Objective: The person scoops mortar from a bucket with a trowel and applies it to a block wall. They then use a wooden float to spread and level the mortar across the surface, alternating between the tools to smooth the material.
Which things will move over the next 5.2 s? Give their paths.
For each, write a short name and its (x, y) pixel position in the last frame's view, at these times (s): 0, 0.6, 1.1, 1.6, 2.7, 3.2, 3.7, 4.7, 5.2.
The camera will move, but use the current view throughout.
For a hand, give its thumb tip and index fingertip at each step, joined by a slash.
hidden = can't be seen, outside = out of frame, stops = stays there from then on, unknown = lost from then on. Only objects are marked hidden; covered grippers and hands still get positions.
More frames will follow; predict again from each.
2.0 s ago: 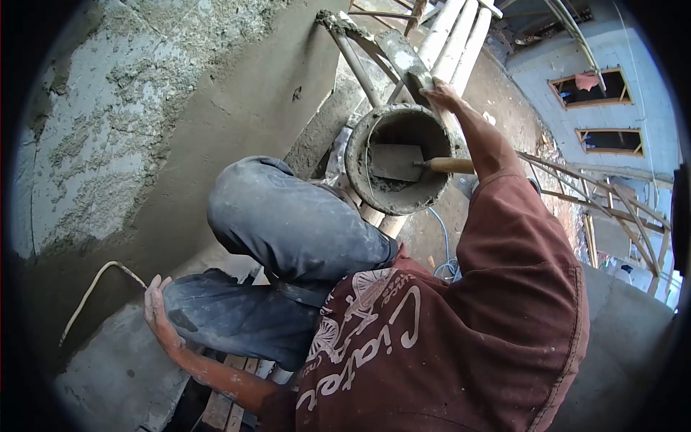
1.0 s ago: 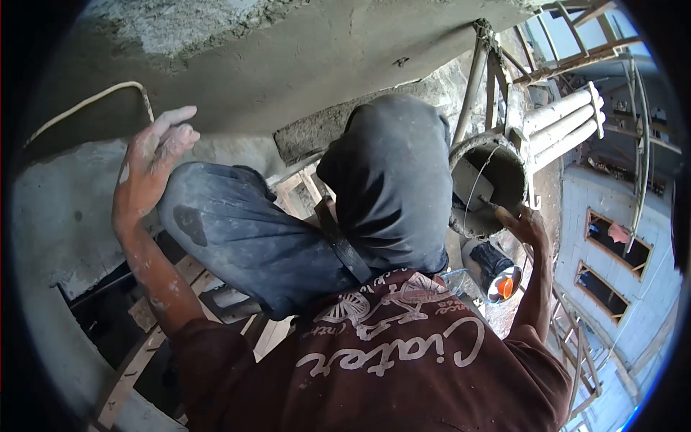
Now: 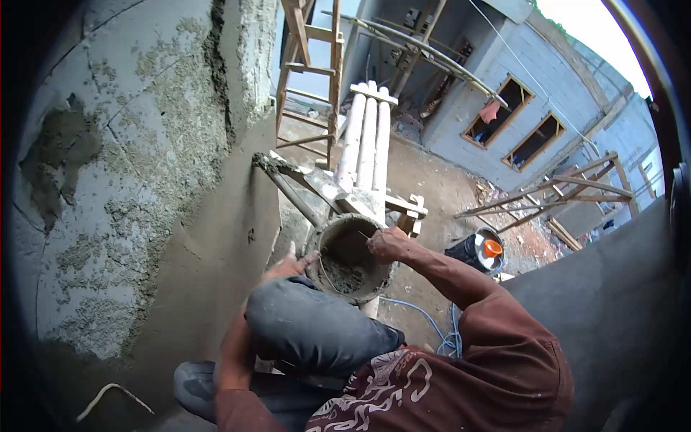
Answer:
long wooden float: (352, 205) (352, 205) (352, 205) (352, 205) (351, 173) outside outside hidden hidden
trowel with wooden handle: (362, 244) (361, 244) (364, 252) (367, 261) (376, 234) stops
left hand: (317, 253)/(290, 252) (314, 278)/(290, 266) (313, 278)/(289, 268) (316, 278)/(293, 267) (198, 202)/(186, 198) unknown
right hand: (379, 253)/(377, 250) (376, 251)/(376, 248) (375, 252)/(376, 250) (376, 265)/(388, 265) (364, 184)/(371, 176) outside outside unknown

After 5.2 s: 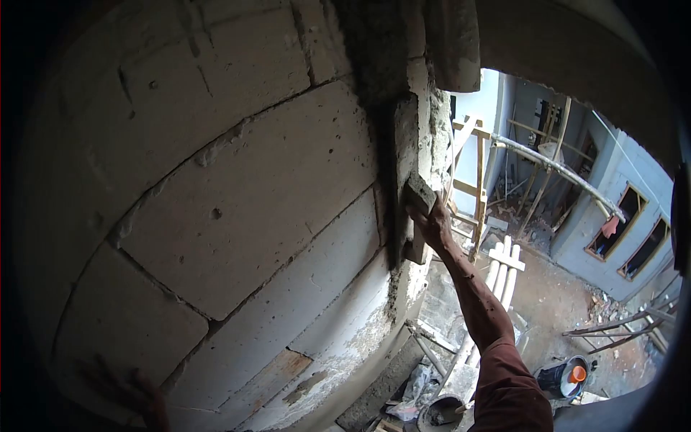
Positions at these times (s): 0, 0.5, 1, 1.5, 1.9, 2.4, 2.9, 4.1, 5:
long wooden float: (411, 184) (415, 139) (413, 164) (415, 102) (423, 94) (417, 125) (419, 156) (436, 285) (409, 132)
left hand: (131, 369)/(93, 352) (140, 386)/(122, 381) (148, 385)/(128, 377) (137, 368)/(106, 355) (135, 368)/(104, 354) (145, 374)/(128, 363) (139, 372)/(113, 359) (138, 368)/(100, 349) (130, 370)/(95, 351)
right hand: (408, 206)/(426, 189) (406, 134)/(420, 114) (403, 153)/(415, 122) (400, 100)/(410, 81) (402, 96)/(413, 80) (402, 127)/(411, 98) (408, 155)/(417, 141) (433, 298)/(449, 286) (402, 137)/(425, 127)

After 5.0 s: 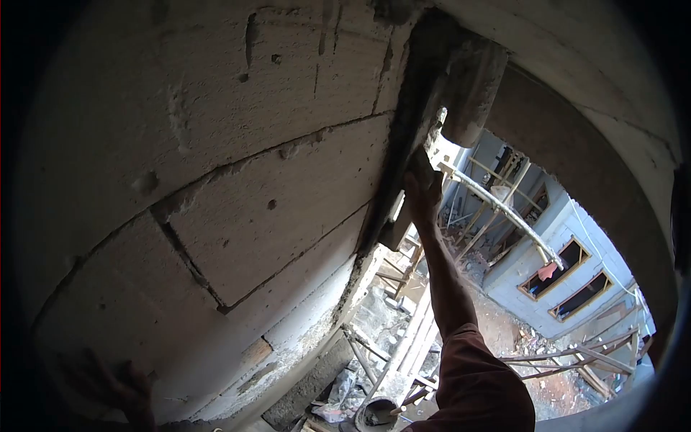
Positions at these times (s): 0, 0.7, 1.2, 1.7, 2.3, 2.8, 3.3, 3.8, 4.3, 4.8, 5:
long wooden float: (413, 167) (430, 140) (425, 156) (429, 134) (410, 180) (399, 212) (398, 217) (398, 208) (360, 300) (347, 408) (347, 411)
left hand: (124, 363)/(81, 341) (124, 360)/(92, 344) (124, 356)/(94, 342) (122, 355)/(88, 341) (114, 363)/(100, 351) (114, 362)/(103, 350) (116, 362)/(89, 349) (120, 355)/(80, 338) (116, 351)/(87, 340) (108, 356)/(82, 340) (108, 364)/(86, 345)
right hand: (408, 170)/(426, 167) (424, 130)/(437, 115) (417, 147)/(437, 129) (422, 132)/(439, 117) (402, 174)/(424, 166) (390, 206)/(407, 191) (394, 202)/(416, 194) (394, 203)/(413, 197) (357, 305)/(374, 297) (354, 396)/(373, 402) (347, 399)/(365, 409)

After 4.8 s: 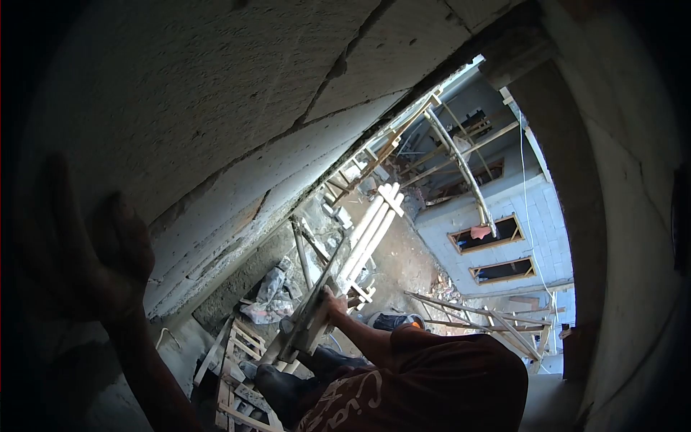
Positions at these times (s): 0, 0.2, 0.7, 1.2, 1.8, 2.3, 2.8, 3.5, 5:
long wooden float: (313, 297) (315, 299) (312, 311) (316, 306) (305, 308) (312, 289) (415, 156) (459, 70) (476, 61)
left hand: (101, 177)/(55, 143) (97, 196)/(61, 151) (95, 207)/(82, 158) (97, 218)/(80, 167) (94, 220)/(78, 167) (90, 208)/(72, 151) (99, 213)/(57, 150) (105, 214)/(57, 160) unknown
right hand: (324, 282)/(337, 293) (318, 285)/(330, 299) (315, 294)/(321, 309) (321, 290)/(327, 302) (307, 294)/(318, 305) (315, 280)/(327, 282) (411, 164)/(424, 157) (456, 84)/(460, 93) (479, 70)/(482, 76)

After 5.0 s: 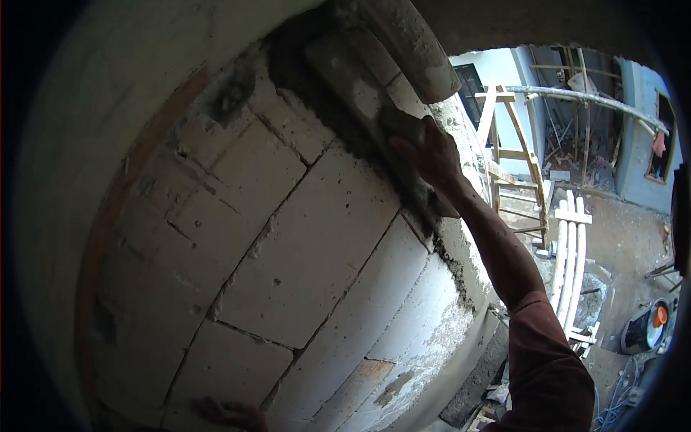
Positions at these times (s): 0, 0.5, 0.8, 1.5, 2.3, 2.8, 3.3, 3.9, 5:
long wooden float: (383, 127) (385, 124) (389, 142) (388, 130) (380, 119) (388, 127) (446, 233) (430, 198) (372, 107)
right hand: (392, 135)/(418, 116) (393, 137)/(420, 117) (396, 152)/(422, 134) (393, 140)/(417, 125) (394, 143)/(420, 131) (397, 151)/(422, 137) (450, 241)/(465, 233) (436, 214)/(452, 203) (383, 128)/(408, 110)

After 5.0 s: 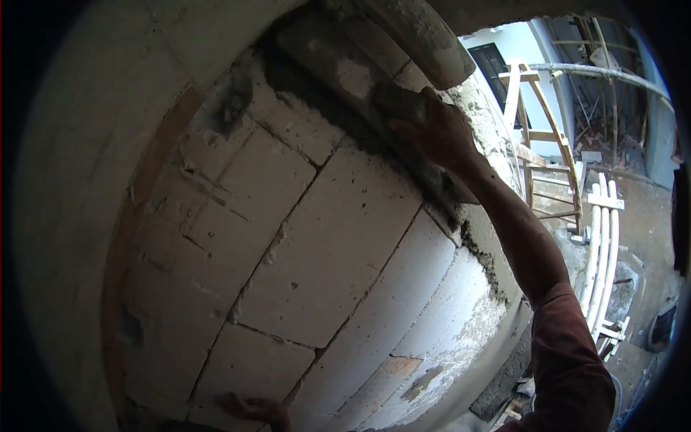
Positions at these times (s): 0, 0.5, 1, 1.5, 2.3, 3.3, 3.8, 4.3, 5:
long wooden float: (380, 99) (431, 156) (387, 102) (384, 106) (583, 396) outside (578, 429) (568, 416) (529, 426)
right hand: (393, 121)/(419, 98) (443, 177)/(463, 164) (399, 131)/(427, 111) (403, 138)/(428, 119) (579, 404)/(594, 394) unknown

